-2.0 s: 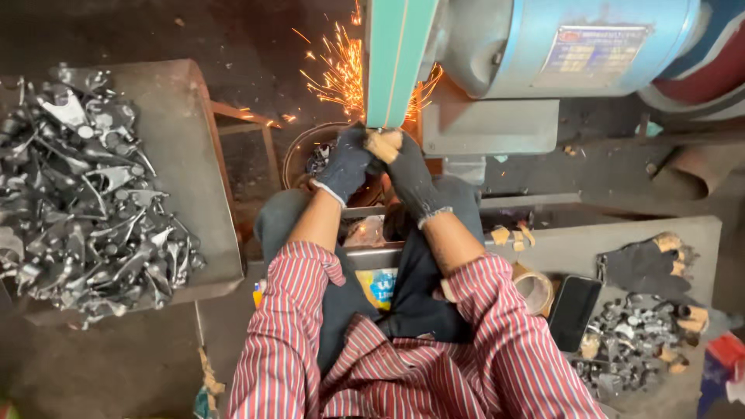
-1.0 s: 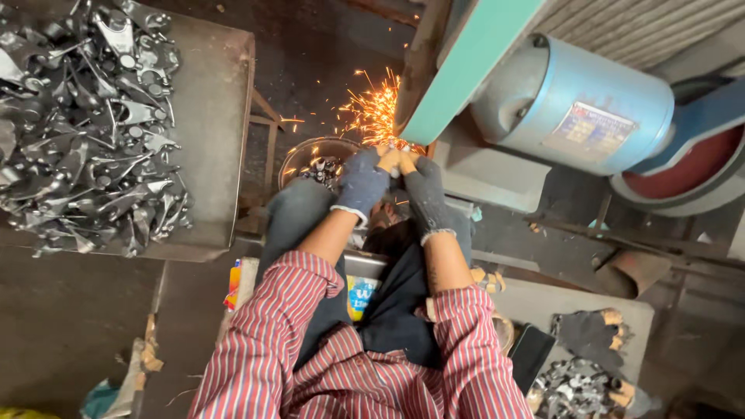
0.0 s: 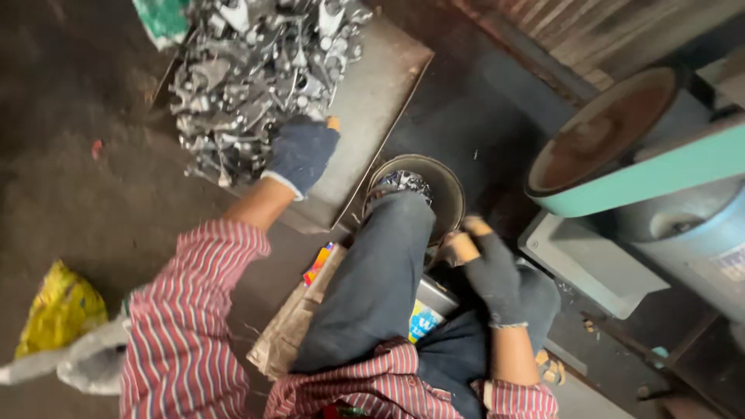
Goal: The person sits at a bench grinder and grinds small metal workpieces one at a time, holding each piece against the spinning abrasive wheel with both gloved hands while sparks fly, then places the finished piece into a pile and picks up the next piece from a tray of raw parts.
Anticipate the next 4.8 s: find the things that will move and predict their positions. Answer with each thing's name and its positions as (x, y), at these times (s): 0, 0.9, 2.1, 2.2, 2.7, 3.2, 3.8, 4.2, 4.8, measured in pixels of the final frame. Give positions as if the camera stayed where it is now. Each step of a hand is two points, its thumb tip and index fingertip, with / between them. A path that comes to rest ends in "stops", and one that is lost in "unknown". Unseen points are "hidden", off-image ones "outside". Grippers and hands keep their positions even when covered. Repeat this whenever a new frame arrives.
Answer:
forked metal workpiece: hidden (517, 207) (541, 232) (512, 240) (513, 206) (523, 213) (515, 201) (531, 215) (538, 237)
left hand: (328, 129)/(323, 130) (518, 217)/(513, 205) (530, 246)/(533, 224) (498, 252)/(503, 228) (503, 215)/(500, 206) (525, 226)/(520, 211) (513, 207)/(514, 204) (529, 218)/(520, 214) (530, 245)/(531, 233)
right hand: (459, 240)/(470, 223) (531, 206)/(505, 201) (553, 243)/(557, 228) (526, 245)/(539, 232) (520, 210)/(507, 213) (539, 215)/(525, 205) (521, 211)/(513, 209) (541, 223)/(530, 221) (532, 243)/(531, 236)

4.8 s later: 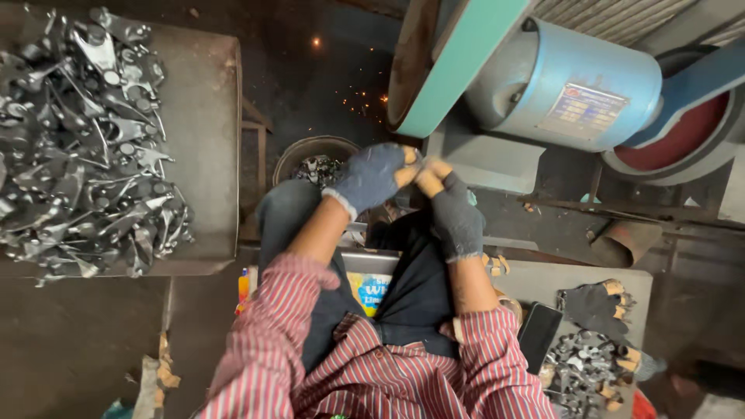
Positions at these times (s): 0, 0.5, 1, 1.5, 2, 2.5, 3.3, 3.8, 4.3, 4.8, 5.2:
forked metal workpiece: (420, 163) (409, 174) (397, 167) (399, 195) (399, 157) (395, 156) (412, 143) (435, 139) hidden hidden hidden
forked metal workpiece: hidden hidden hidden hidden hidden hidden hidden hidden hidden (381, 180) (375, 152)
left hand: (418, 173)/(416, 163) (413, 202)/(420, 179) (402, 185)/(409, 163) (405, 222)/(384, 169) (403, 172)/(410, 156) (400, 164)/(409, 154) (409, 149)/(401, 151) (433, 159)/(425, 155) (201, 140)/(197, 137) (375, 191)/(376, 189) (376, 161)/(382, 154)
right hand: (415, 172)/(414, 166) (420, 196)/(402, 160) (389, 180)/(390, 155) (396, 207)/(390, 191) (394, 170)/(388, 149) (394, 158)/(388, 153) (414, 149)/(405, 152) (449, 131)/(424, 125) (342, 216)/(343, 194) (396, 184)/(381, 178) (390, 151)/(377, 158)

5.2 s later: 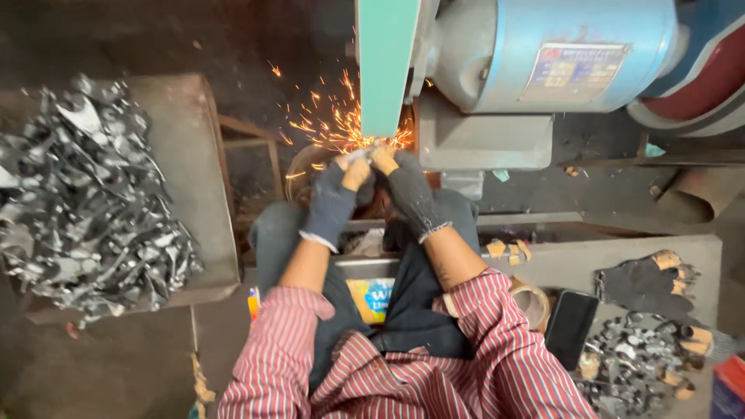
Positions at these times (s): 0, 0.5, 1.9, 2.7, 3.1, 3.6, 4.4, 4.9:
forked metal workpiece: (363, 154) (384, 136) (383, 140) (382, 138) (407, 136) (389, 175) (385, 175) (384, 190)
left hand: (364, 163)/(372, 154) (380, 143)/(382, 141) (383, 152)/(375, 147) (378, 145)/(378, 141) (406, 141)/(401, 144) (396, 195)/(388, 167) (394, 187)/(398, 161) (393, 222)/(373, 169)
right hand: (378, 150)/(368, 159) (397, 140)/(389, 147) (395, 141)/(375, 140) (391, 141)/(387, 142) (418, 140)/(408, 142) (391, 190)/(390, 181) (381, 175)/(374, 157) (372, 215)/(377, 188)

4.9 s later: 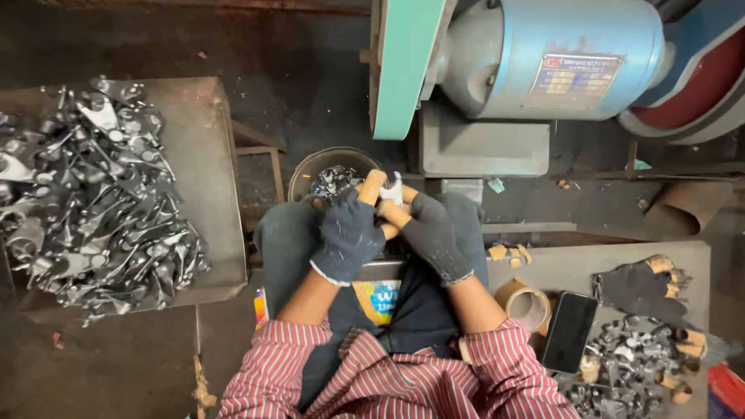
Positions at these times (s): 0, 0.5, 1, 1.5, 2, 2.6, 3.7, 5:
forked metal workpiece: (392, 192) (393, 156) (391, 161) (404, 168) (418, 149) (388, 169) hidden hidden
forked metal workpiece: hidden hidden hidden hidden hidden hidden (384, 150) (402, 174)
left hand: (400, 224)/(382, 172) (403, 179)/(410, 166) (395, 178)/(399, 157) (401, 184)/(396, 159) (417, 161)/(412, 158) (287, 172)/(283, 169) (391, 160)/(389, 155) (407, 187)/(398, 169)
right hand: (382, 216)/(385, 191) (395, 186)/(386, 162) (396, 161)/(385, 162) (406, 169)/(396, 173) (432, 153)/(421, 151) (418, 157)/(416, 149) (396, 144)/(377, 151) (414, 171)/(420, 152)

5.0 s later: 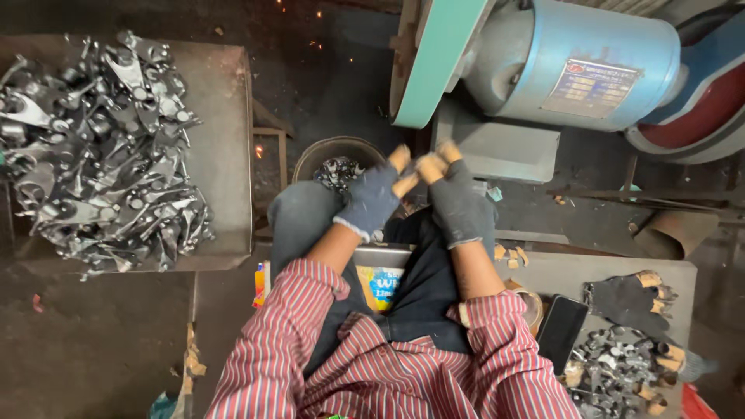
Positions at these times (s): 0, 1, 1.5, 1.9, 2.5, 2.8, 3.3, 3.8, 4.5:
forked metal workpiece: (412, 166) (405, 134) (405, 136) (410, 136) (434, 145) (406, 178) (406, 142) (414, 178) (409, 145)
left hand: (415, 180)/(407, 162) (400, 145)/(388, 142) (398, 149)/(406, 143) (408, 140)/(404, 142) (426, 150)/(425, 146) (407, 207)/(404, 164) (411, 161)/(416, 148) (412, 199)/(416, 155) (416, 168)/(425, 156)
right hand: (425, 163)/(432, 147) (414, 137)/(393, 134) (405, 140)/(402, 142) (419, 140)/(413, 141) (441, 151)/(431, 150) (409, 194)/(422, 175) (397, 151)/(394, 148) (400, 196)/(415, 143) (400, 170)/(395, 149)

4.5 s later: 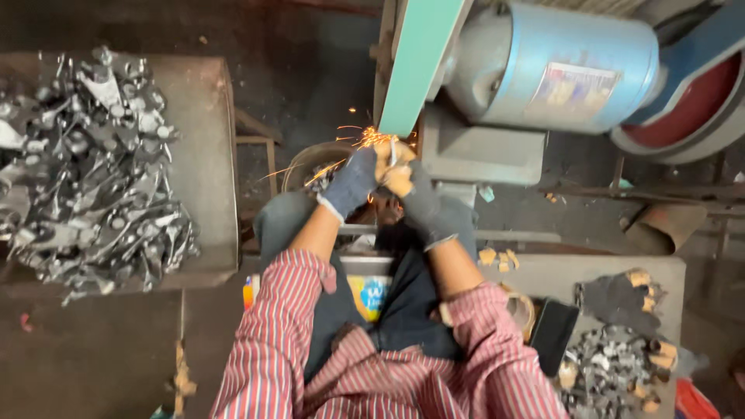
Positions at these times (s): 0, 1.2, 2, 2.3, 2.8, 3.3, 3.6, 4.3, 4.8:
forked metal workpiece: (393, 154) (379, 143) (414, 149) hidden hidden hidden hidden hidden hidden
forked metal workpiece: hidden hidden hidden hidden (378, 219) (386, 139) (386, 145) (425, 145) (394, 144)
left hand: (401, 176)/(410, 163) (379, 152)/(379, 147) (383, 166)/(373, 152) (141, 122)/(124, 123) (390, 241)/(374, 207) (387, 152)/(375, 148) (370, 154)/(371, 149) (418, 154)/(421, 152) (388, 167)/(391, 154)
right hand: (384, 179)/(380, 158) (384, 149)/(379, 158) (426, 142)/(419, 138) (358, 205)/(358, 183) (393, 196)/(381, 192) (394, 135)/(378, 142) (392, 156)/(394, 151) (436, 152)/(430, 147) (392, 148)/(384, 149)

